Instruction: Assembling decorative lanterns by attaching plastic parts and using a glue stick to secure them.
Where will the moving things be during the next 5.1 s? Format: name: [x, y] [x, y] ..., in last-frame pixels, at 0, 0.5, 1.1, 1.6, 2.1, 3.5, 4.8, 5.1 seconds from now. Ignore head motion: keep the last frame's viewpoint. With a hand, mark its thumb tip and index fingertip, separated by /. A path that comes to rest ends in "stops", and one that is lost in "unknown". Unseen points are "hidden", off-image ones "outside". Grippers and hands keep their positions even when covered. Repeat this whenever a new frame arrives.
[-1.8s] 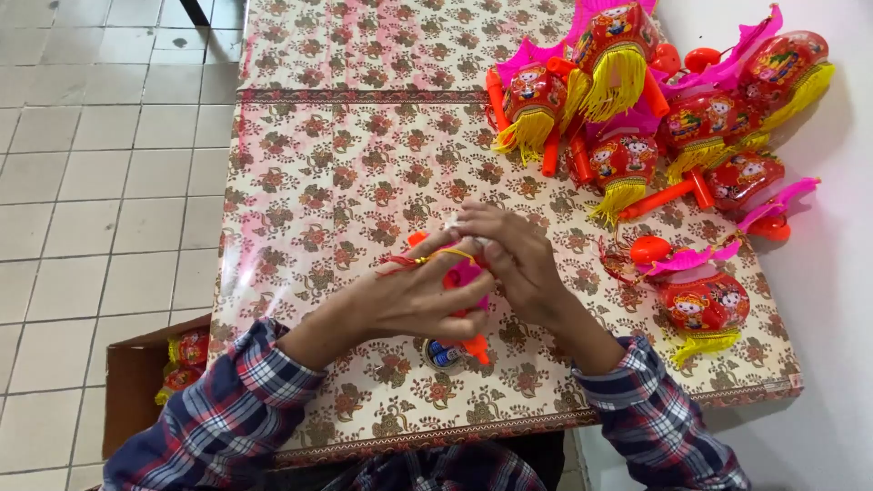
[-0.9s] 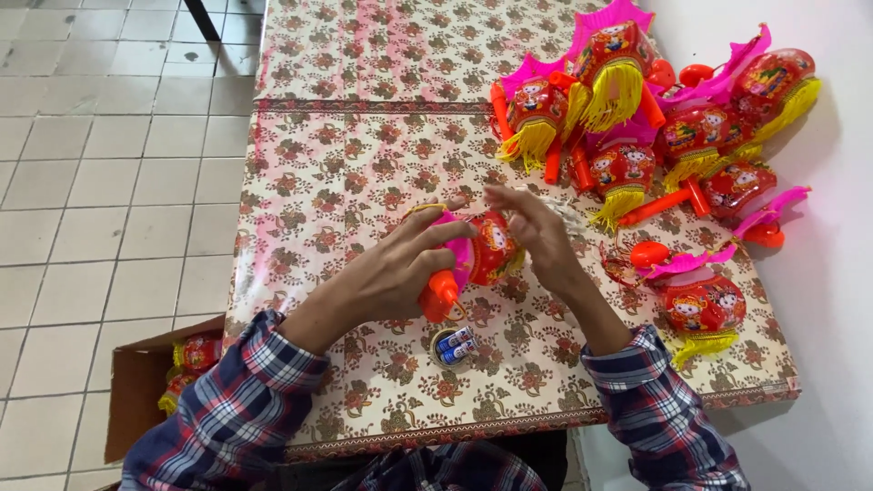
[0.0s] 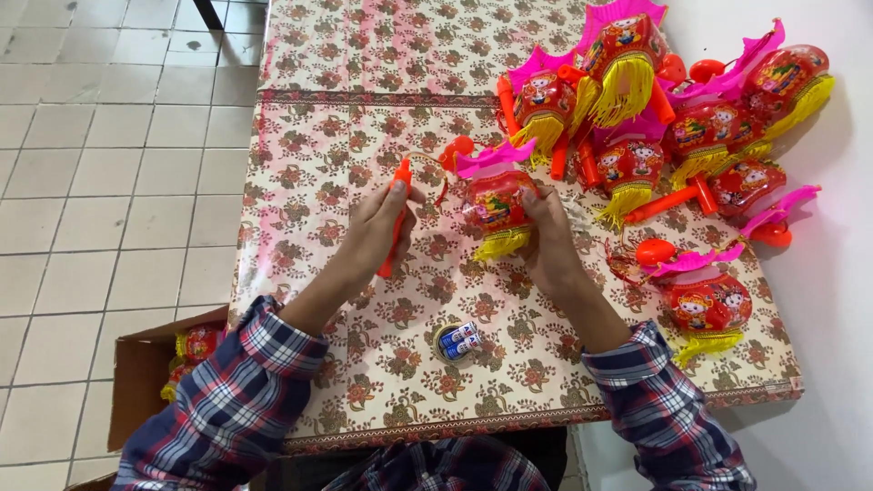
red lantern with pink top and yellow tassel: [499, 199] [464, 213] outside [133, 392] [206, 394] hidden [181, 370] [181, 370]
orange lantern handle: [396, 218] [402, 211] outside [115, 395] [204, 389] hidden hidden hidden
red lantern with pink top and yellow tassel: [705, 299] [705, 299] hidden hidden hidden [696, 311] [610, 229] [606, 238]
orange lantern handle: [662, 205] [662, 205] hidden hidden hidden hidden [428, 233] [432, 243]
left hand: [395, 183]/[423, 202] [419, 209]/[406, 200] outside [132, 393]/[115, 386] [216, 393]/[203, 383] [627, 264]/[609, 245] [433, 248]/[436, 226] [441, 261]/[436, 238]
right hand: [529, 190]/[524, 193] [477, 226]/[504, 187] [57, 466]/[88, 374] [176, 390]/[188, 368] [232, 389]/[243, 370] [732, 264]/[756, 266] [595, 269]/[617, 197] [587, 268]/[621, 194]

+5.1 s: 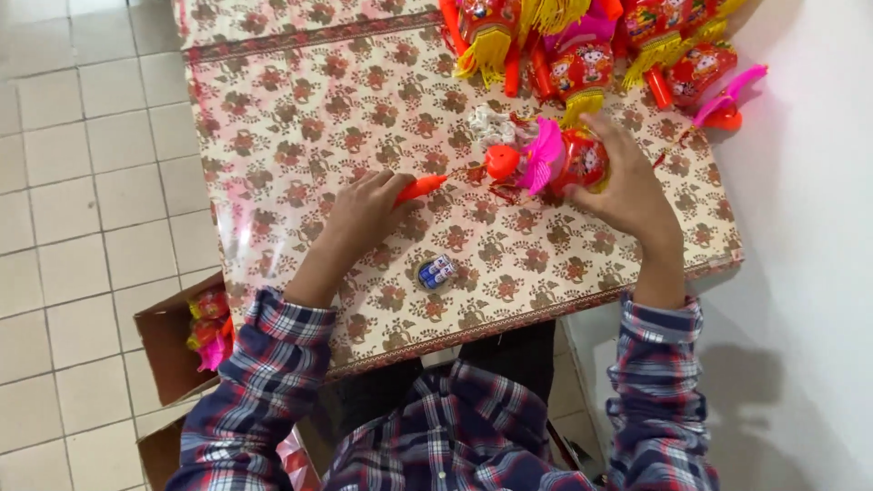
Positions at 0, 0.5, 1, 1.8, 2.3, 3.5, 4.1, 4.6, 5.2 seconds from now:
blue and white battery: [434, 267] [434, 267] [434, 267] [434, 267] [434, 267] [434, 267] [435, 270] [442, 214] [437, 201]
blue and white battery: [439, 277] [439, 277] [439, 277] [439, 277] [439, 277] [439, 277] [440, 278] [449, 224] [439, 213]
left hand: [420, 208]/[412, 186] [415, 194]/[409, 178] [412, 214]/[401, 187] [420, 206]/[416, 186] [418, 215]/[413, 198] [406, 199]/[402, 182] [406, 195]/[402, 174] [421, 215]/[417, 191] [421, 217]/[423, 197]
right hand: [553, 200]/[580, 121] [427, 193]/[429, 173] [430, 195]/[427, 175] [438, 196]/[438, 178] [435, 204]/[440, 194] [435, 204]/[429, 196] [434, 286]/[435, 259] [449, 212]/[442, 196] [442, 203]/[448, 194]

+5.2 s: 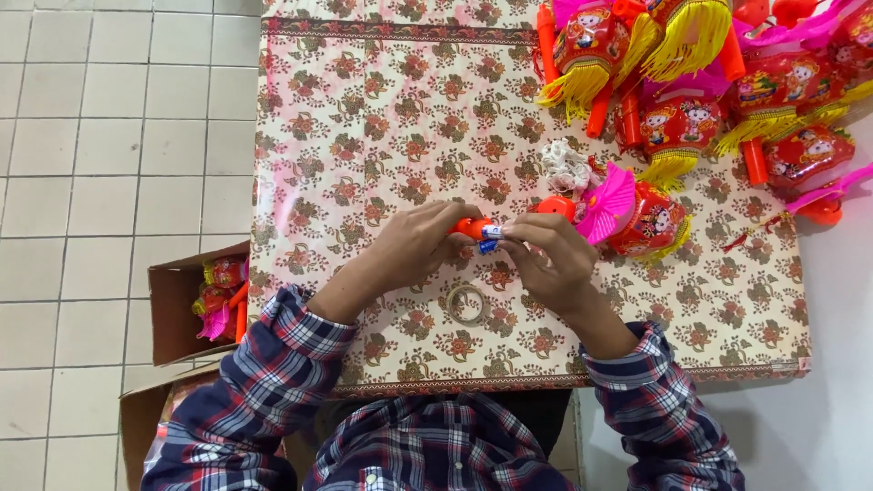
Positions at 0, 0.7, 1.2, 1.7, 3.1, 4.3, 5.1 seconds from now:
orange lantern handle: [464, 228] [470, 236] [443, 228] [458, 224] [457, 225] [461, 231] [467, 226]
blue and white battery: [491, 245] [505, 241] [458, 224] [472, 221] hidden hidden hidden
left hand: [468, 244]/[475, 222] [479, 252]/[487, 229] [469, 235]/[444, 245] [468, 237]/[462, 220] [465, 240]/[467, 218] [464, 246]/[459, 222] [464, 236]/[470, 214]
right hand: [500, 238]/[508, 229] [498, 240]/[519, 238] [487, 229]/[481, 208] [485, 238]/[485, 216] [481, 238]/[485, 215] [481, 241]/[483, 220] [488, 233]/[492, 221]

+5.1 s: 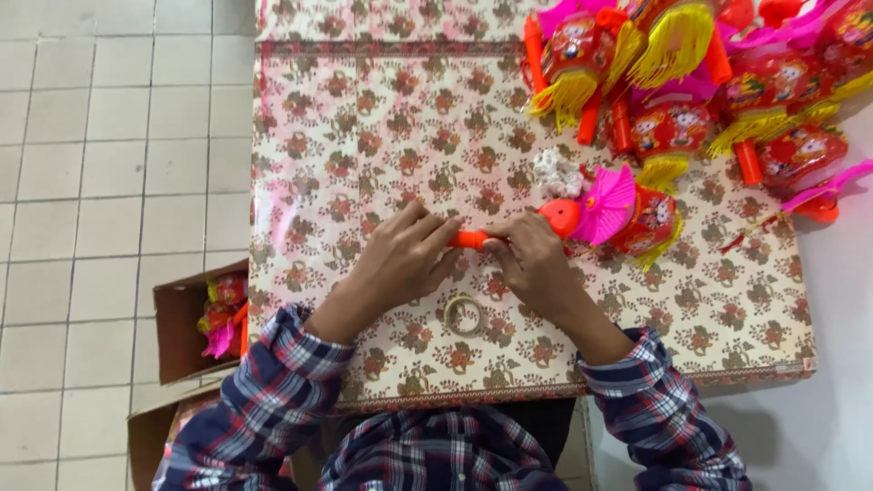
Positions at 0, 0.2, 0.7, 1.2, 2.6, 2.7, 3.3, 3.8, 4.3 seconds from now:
red lantern with pink top and yellow tassel: [637, 218] [637, 218] [637, 218] [637, 218] [637, 218] [637, 218] [596, 225] [614, 220] [495, 222]
orange lantern handle: [461, 239] [463, 242] [454, 242] [448, 239] [461, 243] [463, 243] [445, 214] [446, 226] [418, 209]
left hand: [459, 248]/[464, 226] [462, 255]/[452, 235] [462, 261]/[444, 238] [458, 255]/[447, 230] [465, 262]/[461, 240] [464, 260]/[460, 243] [441, 224]/[444, 211] [465, 245]/[459, 214] [440, 222]/[442, 182]
right hand: [483, 245]/[486, 233] [488, 241]/[488, 228] [488, 241]/[488, 229] [480, 244]/[484, 235] [473, 254]/[476, 229] [471, 256]/[475, 229] [569, 240]/[601, 175] [598, 272]/[628, 189] [531, 210]/[516, 187]

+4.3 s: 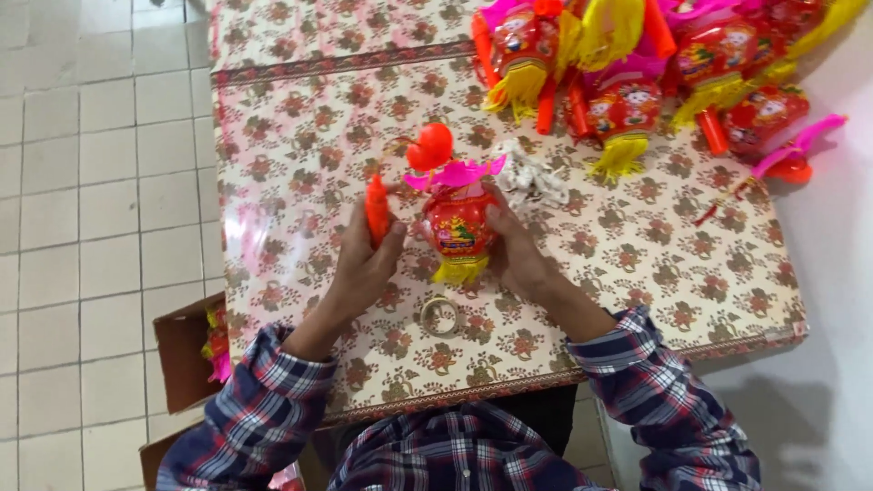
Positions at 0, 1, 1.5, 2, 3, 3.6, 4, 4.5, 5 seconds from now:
red lantern with pink top and yellow tassel: [461, 218] [452, 234] [453, 234] [465, 200] [453, 113] stops
orange lantern handle: [377, 215] [381, 224] [383, 219] [369, 206] [393, 209] [420, 249] [427, 238] [432, 234] [426, 242]
left hand: [400, 226]/[397, 186] [340, 231]/[400, 238] [363, 224]/[399, 241] [393, 212]/[377, 200] [408, 224]/[403, 212] [435, 250]/[441, 236] [438, 257]/[418, 247] [440, 254]/[432, 251] [435, 259]/[418, 233]
right hand: [487, 203]/[477, 182] [471, 219]/[467, 188] [469, 221]/[463, 189] [458, 230]/[497, 170] [449, 203]/[453, 189] [411, 228]/[423, 226] [417, 221]/[443, 229] [418, 218]/[441, 226] [432, 217]/[446, 220]

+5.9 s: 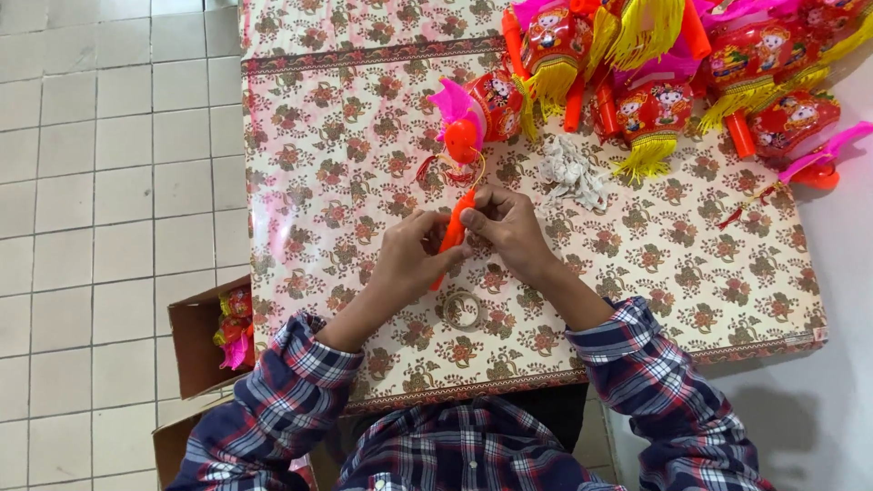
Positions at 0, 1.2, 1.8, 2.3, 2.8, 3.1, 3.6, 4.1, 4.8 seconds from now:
orange lantern handle: [452, 237] [451, 231] [450, 242] [454, 244] [451, 243] [451, 233] [451, 233] [449, 234] [414, 215]
blue and white battery: hidden hidden hidden hidden [458, 215] [457, 219] [499, 247] [467, 305] [461, 309]
left hand: [464, 256]/[451, 225] [462, 244]/[447, 227] [468, 251]/[450, 230] [454, 233]/[476, 235] [446, 241]/[458, 230] [451, 240]/[460, 221] [451, 238]/[461, 218] [452, 235]/[460, 213] [425, 223]/[443, 220]
right hand: [458, 208]/[471, 213] [459, 204]/[469, 213] [458, 208]/[463, 215] [457, 203]/[452, 210] [466, 202]/[471, 187] [479, 204]/[476, 179] [504, 250]/[495, 238] [465, 304]/[463, 301] [465, 227]/[442, 222]

